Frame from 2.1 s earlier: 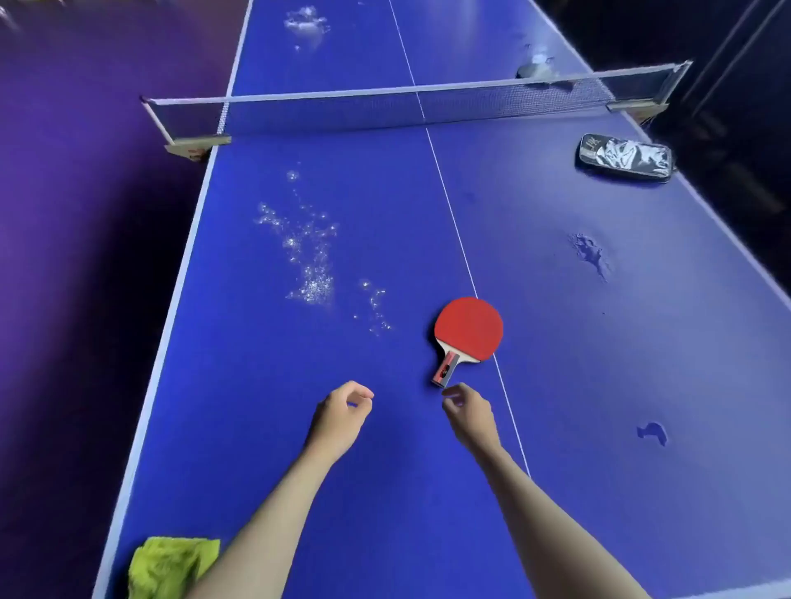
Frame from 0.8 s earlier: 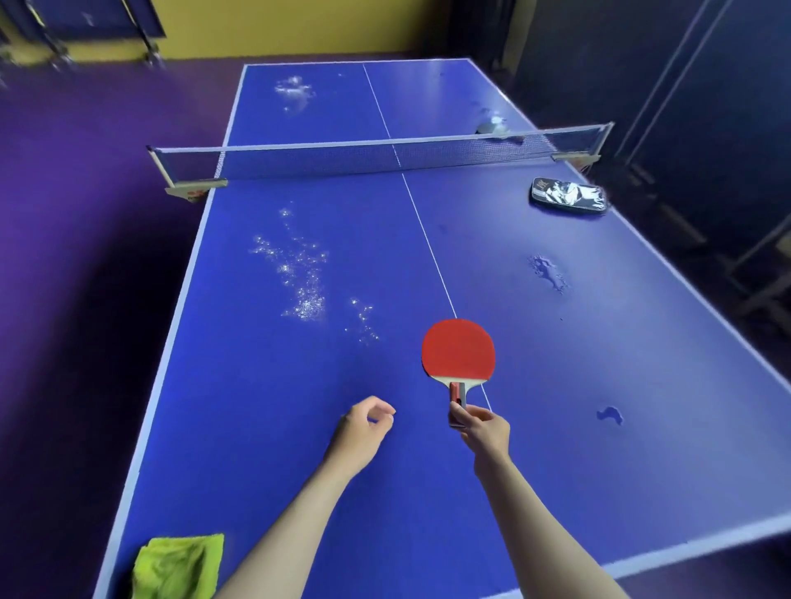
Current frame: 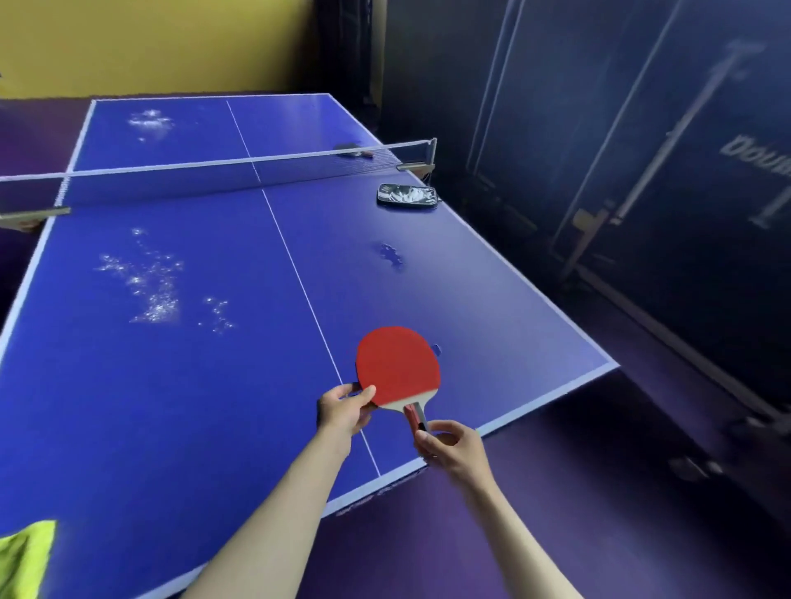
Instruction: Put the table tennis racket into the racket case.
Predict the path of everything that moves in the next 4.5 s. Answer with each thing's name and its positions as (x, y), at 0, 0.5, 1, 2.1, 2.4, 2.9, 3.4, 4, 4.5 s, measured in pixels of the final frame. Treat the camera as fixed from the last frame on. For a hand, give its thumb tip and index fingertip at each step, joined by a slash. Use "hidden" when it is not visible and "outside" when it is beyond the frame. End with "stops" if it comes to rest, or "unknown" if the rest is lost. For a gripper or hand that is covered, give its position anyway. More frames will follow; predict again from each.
red-faced table tennis racket: (399, 372) (530, 362) (566, 300) (561, 217) (530, 189) (488, 146) (428, 120) (367, 115) (354, 122)
left hand: (373, 392)/(365, 391) (521, 377)/(507, 373) (559, 300)/(545, 304) (571, 216)/(561, 219) (540, 188)/(528, 190) (499, 144)/(489, 147) (434, 124)/(425, 127) (372, 119)/(366, 125) (360, 129)/(355, 133)
right hand: (417, 438)/(421, 438) (593, 398)/(586, 397) (608, 308)/(602, 311) (589, 217)/(587, 219) (555, 187)/(554, 189) (508, 146)/(507, 149) (444, 128)/(443, 130) (383, 137)/(382, 138) (369, 156)/(373, 158)

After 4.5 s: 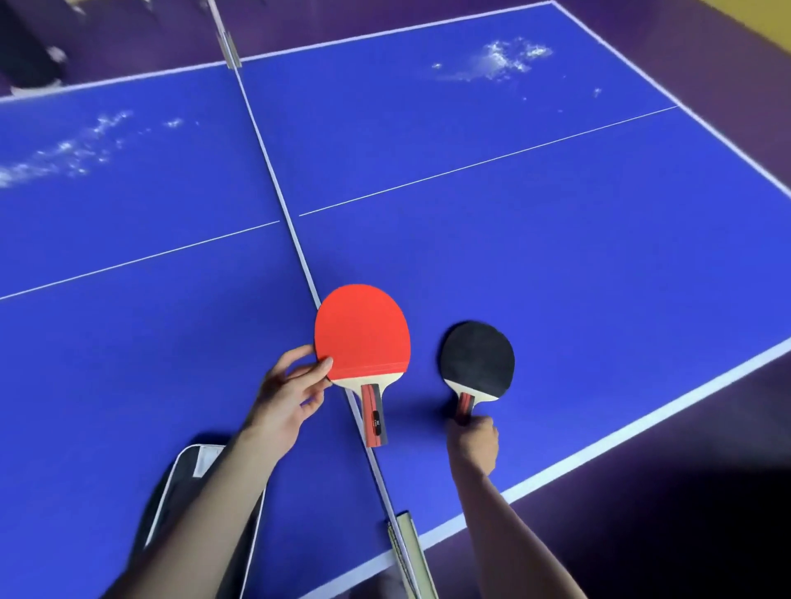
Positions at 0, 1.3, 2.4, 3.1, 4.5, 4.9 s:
red-faced table tennis racket: (363, 338) (162, 390) (15, 550) outside outside outside
black-faced table tennis racket: (477, 363) (213, 390) (85, 530) (33, 578) outside outside
black racket case with white trim: (204, 519) (204, 519) (197, 557) outside outside outside
left hand: (333, 363)/(324, 350) (125, 441)/(140, 428) (8, 591)/(8, 576) outside outside outside
right hand: (454, 418)/(465, 429) (185, 532)/(212, 529) (243, 558)/(234, 573) outside outside outside

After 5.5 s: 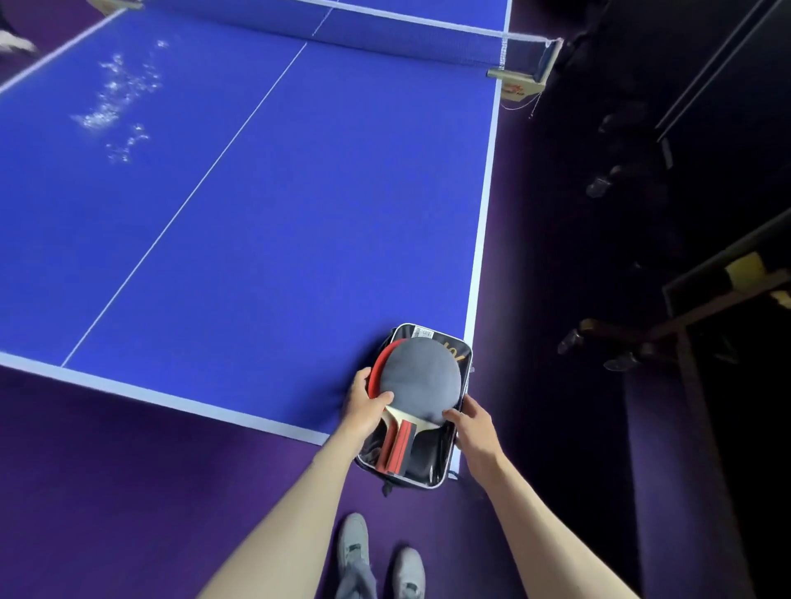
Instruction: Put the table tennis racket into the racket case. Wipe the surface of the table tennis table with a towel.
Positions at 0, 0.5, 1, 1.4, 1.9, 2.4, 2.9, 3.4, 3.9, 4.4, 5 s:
red-faced table tennis racket: (377, 372) (381, 358) stops
black-faced table tennis racket: (419, 384) (422, 365) (422, 356) stops
black racket case with white trim: (415, 408) (418, 389) (416, 373) stops
left hand: (390, 398)/(379, 374) (392, 389)/(380, 360) (320, 398)/(327, 383) (121, 398)/(139, 388) outside outside outside outside outside outside outside
right hand: (445, 421)/(438, 406) (442, 401)/(444, 380) (414, 398)/(420, 378) (230, 389)/(238, 367) outside outside outside outside outside outside outside

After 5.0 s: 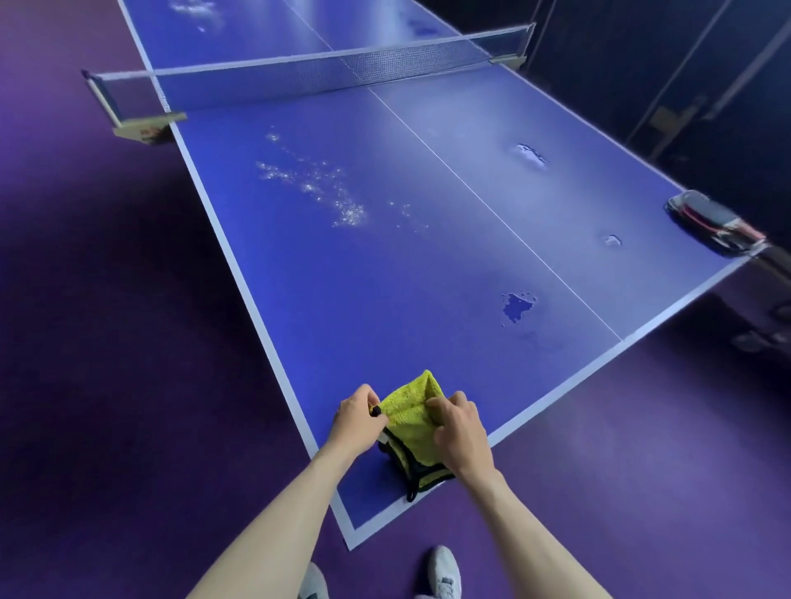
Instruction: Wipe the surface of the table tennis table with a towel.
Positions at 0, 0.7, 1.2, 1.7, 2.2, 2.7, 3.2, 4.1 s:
yellow-green towel with dark edging: (415, 431) (583, 354) (588, 281) (556, 264) (546, 274) (563, 338) (533, 334) (514, 383)
left hand: (384, 416)/(375, 409) (550, 343)/(546, 336) (567, 273)/(558, 274) (544, 254)/(532, 243) (530, 322)/(510, 319) (534, 367)/(515, 366) (537, 408)/(511, 391) (510, 428)/(490, 410)
right hand: (449, 425)/(431, 413) (609, 353)/(586, 337) (609, 280)/(587, 273) (565, 273)/(551, 264) (538, 291)/(526, 280) (564, 347)/(546, 345) (532, 348)/(521, 337) (517, 400)/(494, 395)

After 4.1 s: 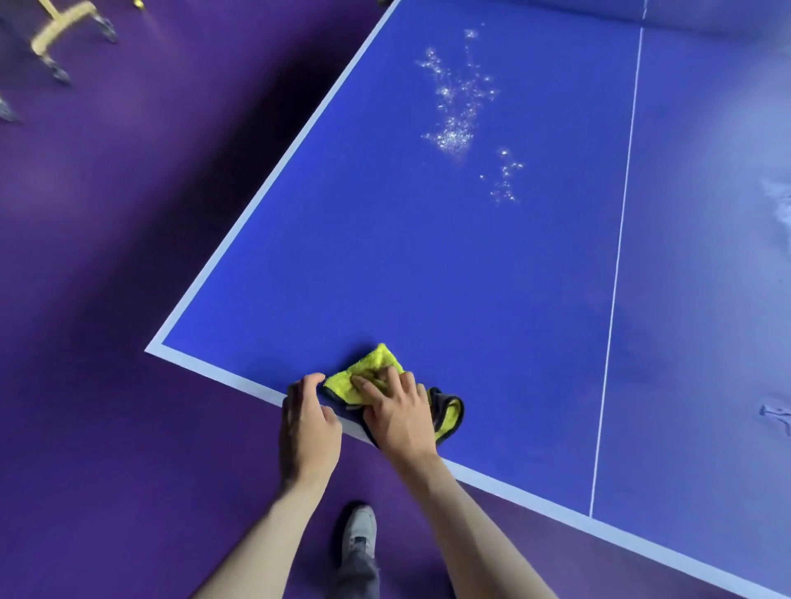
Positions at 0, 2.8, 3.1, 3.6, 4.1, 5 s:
yellow-green towel with dark edging: (389, 395) (196, 326) (263, 244) (308, 345) (506, 413) (758, 550)
left hand: (319, 412)/(322, 380) (136, 339)/(155, 359) (152, 338)/(163, 355) (202, 336)/(191, 336) (338, 373)/(332, 363) (503, 415)/(497, 379)
right hand: (370, 410)/(356, 382) (181, 346)/(162, 323) (260, 245)/(242, 219) (303, 356)/(282, 330) (478, 413)/(506, 371) (739, 553)/(772, 527)

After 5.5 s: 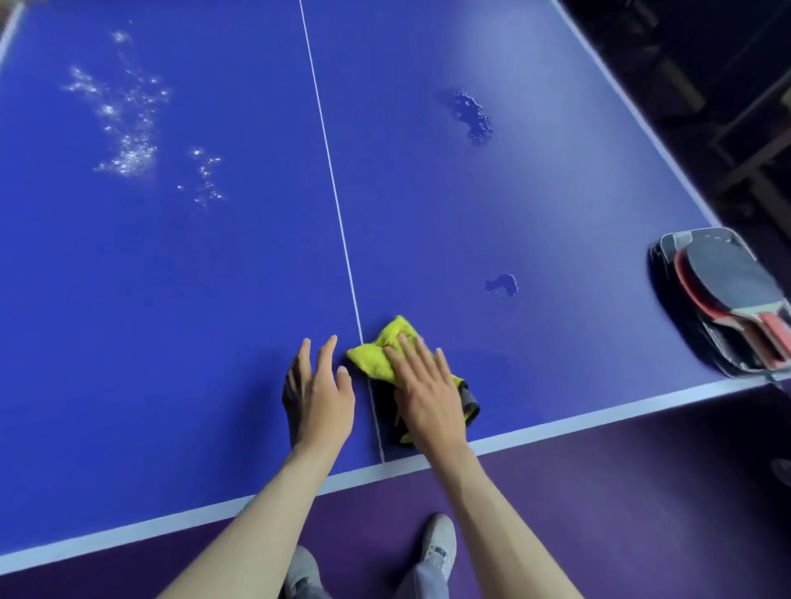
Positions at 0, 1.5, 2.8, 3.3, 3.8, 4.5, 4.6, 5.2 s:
yellow-green towel with dark edging: (410, 377) (450, 322) (581, 262) (596, 350) (570, 234) (644, 180) (665, 181) (533, 207)
left hand: (338, 370)/(331, 339) (384, 340)/(376, 309) (488, 349)/(478, 320) (490, 329)/(476, 314) (528, 259)/(523, 225) (540, 249)/(517, 214) (541, 248)/(519, 213) (498, 206)/(504, 208)
right hand: (406, 389)/(394, 347) (444, 333)/(426, 301) (580, 270)/(565, 242) (595, 365)/(574, 320) (570, 240)/(560, 203) (642, 190)/(633, 155) (661, 190)/(656, 157) (532, 214)/(510, 189)

